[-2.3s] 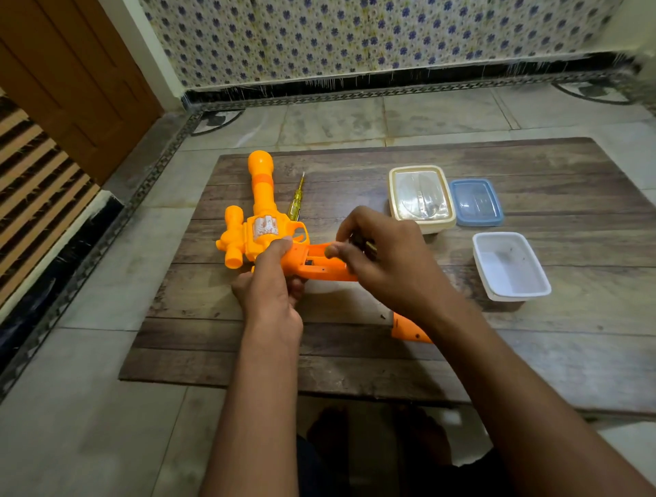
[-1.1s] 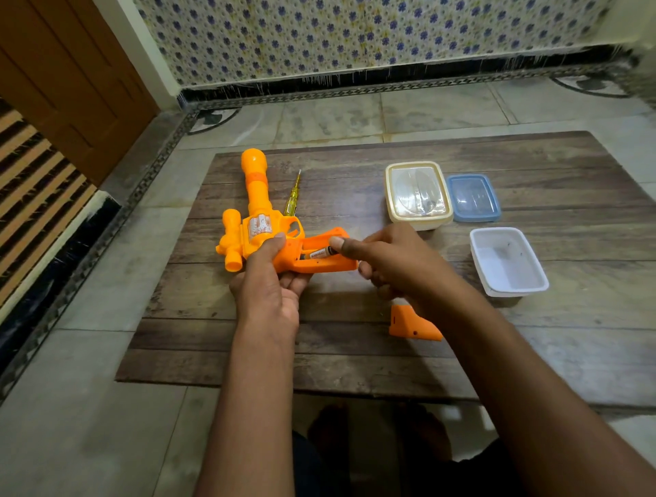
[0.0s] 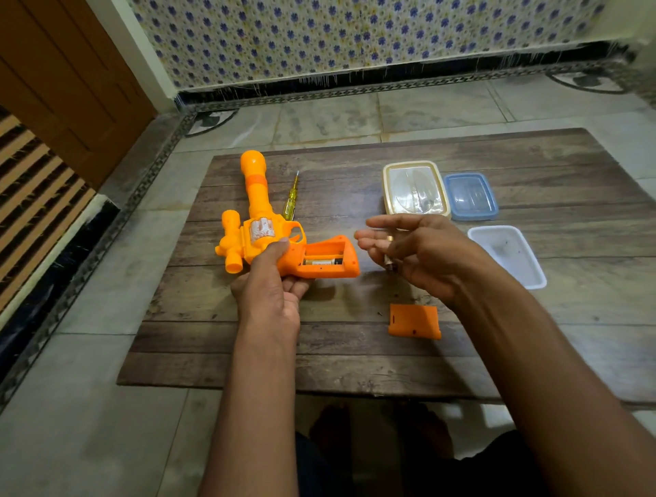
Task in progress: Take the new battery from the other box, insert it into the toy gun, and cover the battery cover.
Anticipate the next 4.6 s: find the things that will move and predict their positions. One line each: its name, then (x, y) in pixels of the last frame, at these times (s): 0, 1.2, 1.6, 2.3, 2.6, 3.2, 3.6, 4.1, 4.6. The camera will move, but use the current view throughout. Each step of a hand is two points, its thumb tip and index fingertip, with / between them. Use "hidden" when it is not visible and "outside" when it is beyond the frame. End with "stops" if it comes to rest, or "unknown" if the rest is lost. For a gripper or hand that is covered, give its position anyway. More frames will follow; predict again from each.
orange toy gun: (263, 236) (270, 234) (269, 235) (272, 235) (274, 237) (279, 238) (275, 239) (270, 245) (275, 247)
AA battery: (390, 253) hidden hidden (335, 271) (337, 272) (339, 274) (339, 273) (330, 275) (334, 277)
left hand: (292, 241)/(277, 241) (303, 244)/(286, 240) (301, 244)/(284, 241) (305, 246)/(289, 247) (304, 249)/(286, 250) (309, 251)/(293, 246) (307, 250)/(289, 250) (307, 252)/(287, 252) (311, 256)/(286, 259)
right hand: (386, 258)/(366, 228) (327, 243)/(324, 238) (324, 250)/(317, 243) (324, 255)/(324, 249) (328, 260)/(326, 253) (327, 250)/(321, 252) (334, 263)/(323, 252) (366, 257)/(367, 250) (415, 328)/(399, 294)

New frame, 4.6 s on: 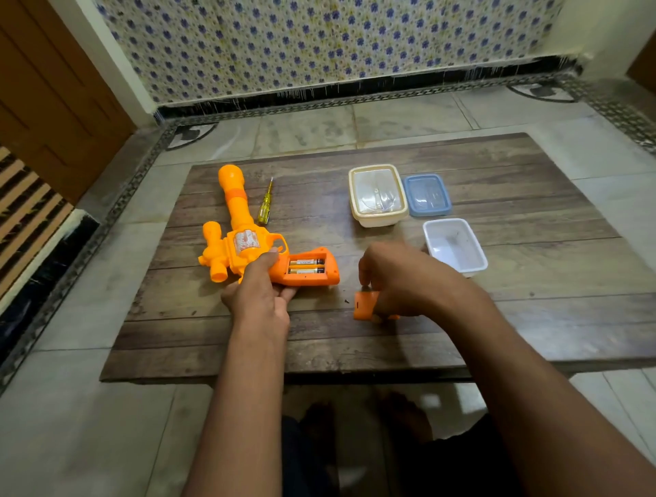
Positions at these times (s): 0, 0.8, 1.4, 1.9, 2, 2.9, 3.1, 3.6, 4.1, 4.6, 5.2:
orange battery cover: (369, 305) (314, 252) (312, 263) (290, 270) (293, 271) (291, 270) (294, 270) (293, 263) (289, 262) (301, 260) (305, 258)
left hand: (283, 252)/(260, 256) (282, 250)/(258, 253) (282, 249)/(257, 251) (280, 245)/(263, 242) (279, 245)/(262, 243) (278, 245)/(260, 245) (278, 247)/(260, 248) (282, 247)/(263, 247) (288, 251)/(269, 246) (288, 253)/(261, 252) (287, 252)/(261, 253)
right hand: (377, 311)/(363, 282) (309, 261)/(310, 243) (305, 270)/(305, 253) (289, 290)/(292, 270) (288, 291)/(292, 273) (286, 287)/(287, 271) (293, 285)/(290, 268) (313, 276)/(302, 265) (309, 268)/(303, 261) (343, 282)/(342, 280) (345, 300)/(342, 291)

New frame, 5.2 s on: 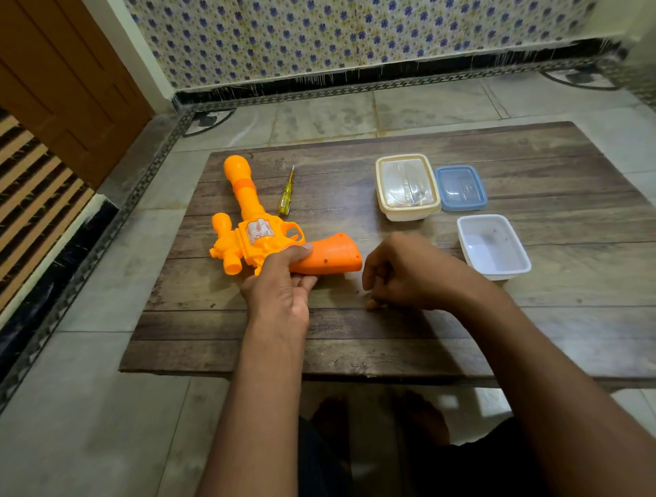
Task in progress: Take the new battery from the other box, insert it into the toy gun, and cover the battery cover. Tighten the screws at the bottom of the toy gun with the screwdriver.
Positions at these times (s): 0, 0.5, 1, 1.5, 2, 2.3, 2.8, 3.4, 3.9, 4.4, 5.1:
orange toy gun: (262, 236) (254, 236) (249, 237) (260, 239) (262, 239) (262, 238) (260, 239) (262, 238) (261, 238) (247, 235) (237, 232)
orange battery cover: (331, 254) (322, 253) (318, 254) (329, 258) (321, 260) (319, 261) (320, 260) (325, 254) (324, 257) (314, 259) (304, 257)
small screw: (366, 296) hidden hidden hidden hidden hidden hidden hidden hidden (305, 266) (291, 261)
left hand: (311, 246)/(283, 246) (303, 244)/(274, 246) (299, 246)/(270, 247) (314, 250)/(288, 248) (316, 248)/(285, 252) (317, 250)/(288, 250) (316, 250)/(289, 248) (317, 249)/(291, 245) (315, 249)/(287, 244) (293, 250)/(270, 242) (280, 246)/(257, 241)
right hand: (372, 299)/(368, 290) (361, 288)/(350, 288) (365, 288)/(356, 296) (349, 255)/(340, 255) (341, 257)/(330, 257) (334, 257)/(327, 256) (334, 255)/(327, 254) (327, 256)/(335, 251) (328, 258)/(334, 251) (318, 216)/(313, 222) (296, 209)/(298, 209)

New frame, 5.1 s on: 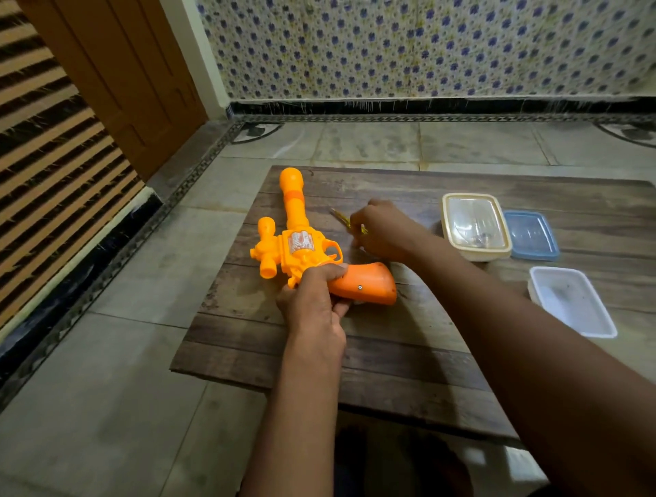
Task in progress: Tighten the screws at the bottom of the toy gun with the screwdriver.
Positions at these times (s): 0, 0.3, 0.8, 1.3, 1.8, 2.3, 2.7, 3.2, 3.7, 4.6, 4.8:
orange toy gun: (302, 248) (308, 249) (319, 250) stops
orange battery cover: (365, 283) (369, 289) (377, 293) stops
small screw: (360, 287) (363, 293) (372, 297) (375, 296) (372, 300) stops
yellow screwdriver: (346, 221) (369, 243) (417, 252) (422, 239) (418, 247) (408, 256) (404, 255) (408, 256) (402, 258) (397, 263) (397, 264)
left hand: (345, 269)/(318, 259) (350, 273)/(323, 261) (359, 275)/(334, 263) (367, 271)/(339, 259) (363, 282)/(346, 268) (364, 283)/(348, 268) (366, 278)/(341, 265) stops
right hand: (357, 232)/(357, 232) (395, 246)/(382, 238) (411, 248)/(424, 249) (415, 233)/(419, 238) (415, 238)/(422, 239) (408, 243)/(414, 241) (395, 251)/(407, 241) (401, 256)/(411, 216) (394, 261)/(398, 210) (401, 252)/(396, 218) (392, 249)/(393, 223)

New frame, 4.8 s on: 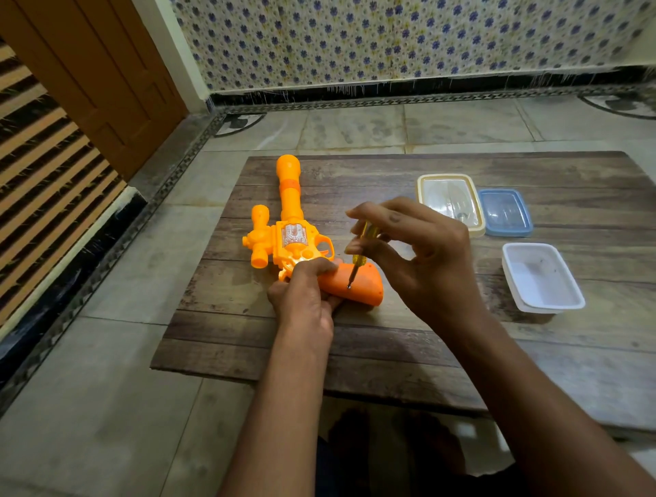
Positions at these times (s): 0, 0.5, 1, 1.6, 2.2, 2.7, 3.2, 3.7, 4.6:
yellow screwdriver: (362, 249) (361, 249) (367, 250) (376, 247) (369, 252) (367, 251) (363, 250) stops
right hand: (356, 235)/(356, 208) (363, 228)/(352, 208) (378, 227)/(365, 211) (394, 225)/(383, 205) (368, 230)/(375, 212) (377, 225)/(368, 201) (371, 227)/(359, 200) (356, 226)/(356, 207) (357, 221)/(356, 210)

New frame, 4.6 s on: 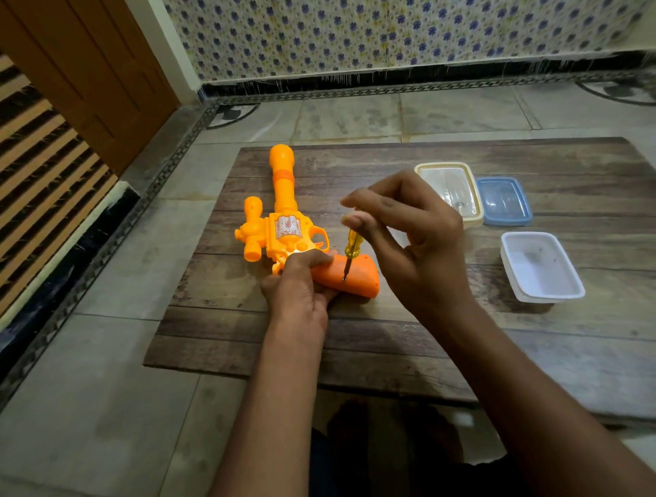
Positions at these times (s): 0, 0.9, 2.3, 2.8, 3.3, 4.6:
right hand: (352, 211)/(351, 200) (363, 219)/(345, 196) (353, 218)/(350, 200) (360, 216)/(345, 197) (366, 218)/(350, 195) (368, 223)/(347, 203)

